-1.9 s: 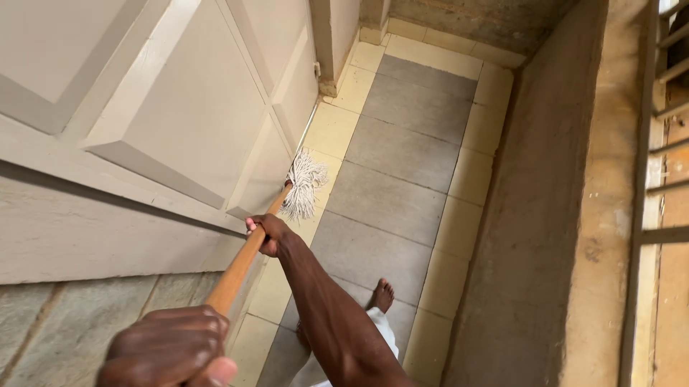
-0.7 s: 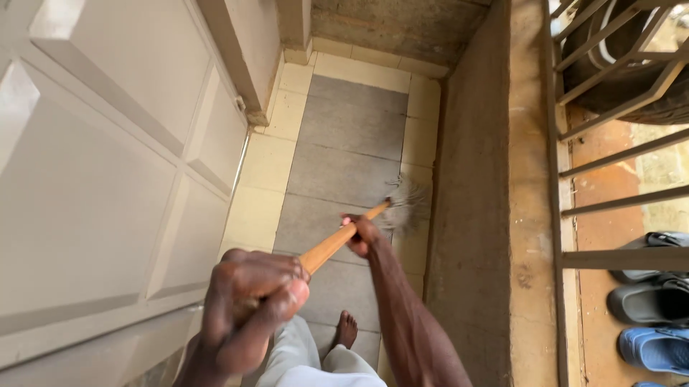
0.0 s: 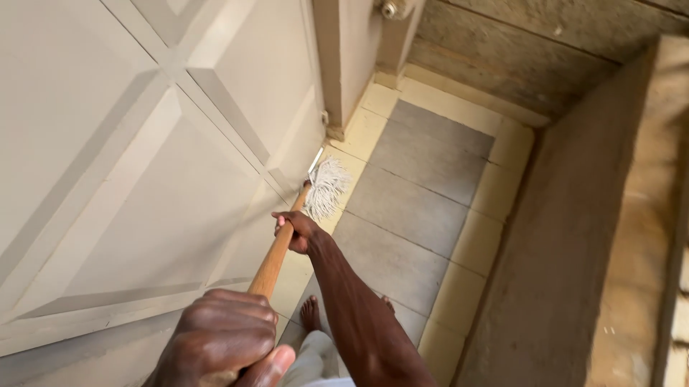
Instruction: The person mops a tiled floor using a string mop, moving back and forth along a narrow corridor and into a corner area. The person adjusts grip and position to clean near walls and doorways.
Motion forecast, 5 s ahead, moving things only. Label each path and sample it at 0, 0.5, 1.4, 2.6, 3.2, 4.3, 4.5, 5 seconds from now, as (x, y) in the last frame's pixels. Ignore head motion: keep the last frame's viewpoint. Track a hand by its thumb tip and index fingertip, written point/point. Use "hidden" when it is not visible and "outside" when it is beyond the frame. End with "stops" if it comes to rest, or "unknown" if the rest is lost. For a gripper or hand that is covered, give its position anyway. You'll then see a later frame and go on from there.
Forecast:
string mop with wooden handle: (296, 209) (399, 184) (455, 256) (290, 365) outside outside outside outside
left hand: (298, 338)/(235, 363) (434, 263)/(383, 287) (467, 272)/(420, 305) outside outside unknown
right hand: (272, 211)/(280, 212) (350, 185)/(353, 187) (430, 232)/(431, 237) (286, 292)/(291, 297) (415, 382)/outside outside outside outside

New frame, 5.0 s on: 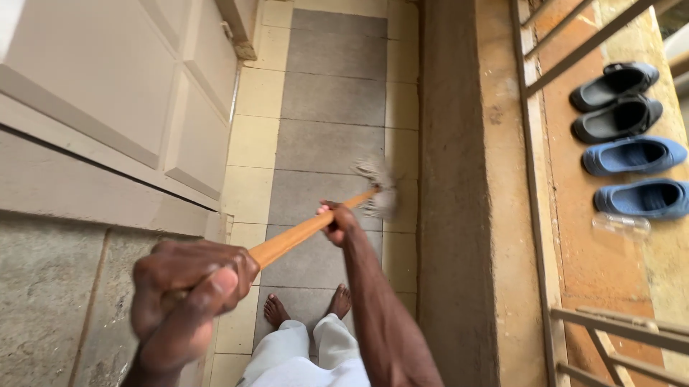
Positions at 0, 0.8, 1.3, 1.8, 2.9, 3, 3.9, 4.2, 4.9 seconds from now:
string mop with wooden handle: (321, 220) (194, 294) (107, 334) (274, 287) outside outside (234, 355) outside outside
left hand: (229, 278)/(207, 320) outside outside outside outside outside outside outside outside
right hand: (322, 204)/(324, 204) (221, 249)/(223, 249) (154, 275)/(153, 270) (286, 242)/(291, 243) (159, 352)/(159, 364) (158, 360)/(153, 364) (266, 285)/(262, 288) (305, 291)/(316, 293) outside

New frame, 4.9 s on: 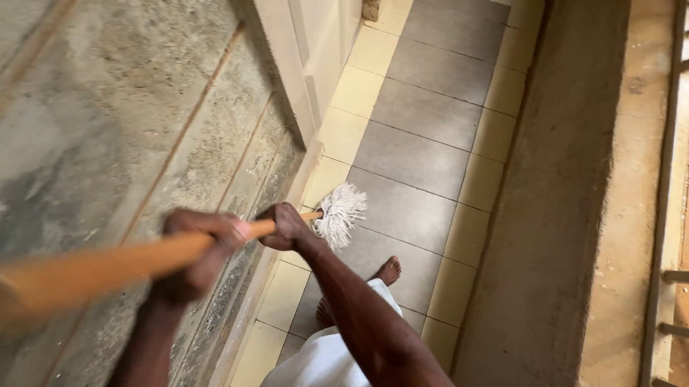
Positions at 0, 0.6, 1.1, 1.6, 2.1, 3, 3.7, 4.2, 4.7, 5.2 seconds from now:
string mop with wooden handle: (262, 228) (310, 225) (410, 201) (424, 203) (332, 188) (381, 258) (418, 210) (387, 269) (404, 248) (455, 226)
left hand: (242, 229)/(235, 250) (312, 238)/(281, 254) (389, 92)/(413, 85) (295, 91)/(311, 111) (222, 22)/(310, 35) (297, 60)/(429, 152) (375, 231)/(386, 178) (283, 248)/(330, 205) (358, 251)/(376, 264) (436, 269)/(423, 245)
right hand: (264, 233)/(266, 235) (302, 223)/(317, 227) (413, 207)/(417, 207) (430, 175)/(433, 181) (323, 170)/(336, 185) (392, 228)/(392, 222) (389, 218)/(399, 191) (530, 264)/(458, 193) (375, 251)/(379, 243) (420, 231)/(446, 225)

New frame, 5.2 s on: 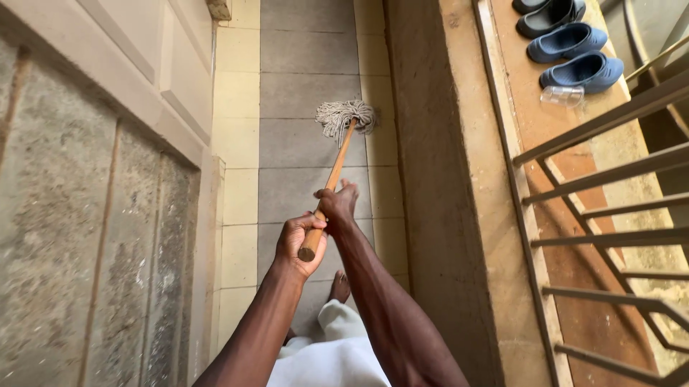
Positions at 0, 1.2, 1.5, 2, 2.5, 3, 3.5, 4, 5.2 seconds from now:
string mop with wooden handle: (332, 183) (192, 369) (232, 319) (270, 165) (301, 73) (358, 17) (462, 139) (400, 349) (393, 222)
left hand: (328, 227)/(313, 211) outside outside (276, 163)/(267, 179) (329, 26)/(316, 41) outside (441, 137)/(424, 134) (379, 370)/(385, 362) (406, 184)/(392, 183)
right hand: (313, 201)/(338, 187) (213, 307)/(198, 308) (237, 264)/(231, 263) (265, 172)/(267, 175) (307, 81)/(301, 87) (369, 69)/(366, 55) (423, 169)/(424, 166) (379, 354)/(383, 353) (403, 205)/(379, 231)

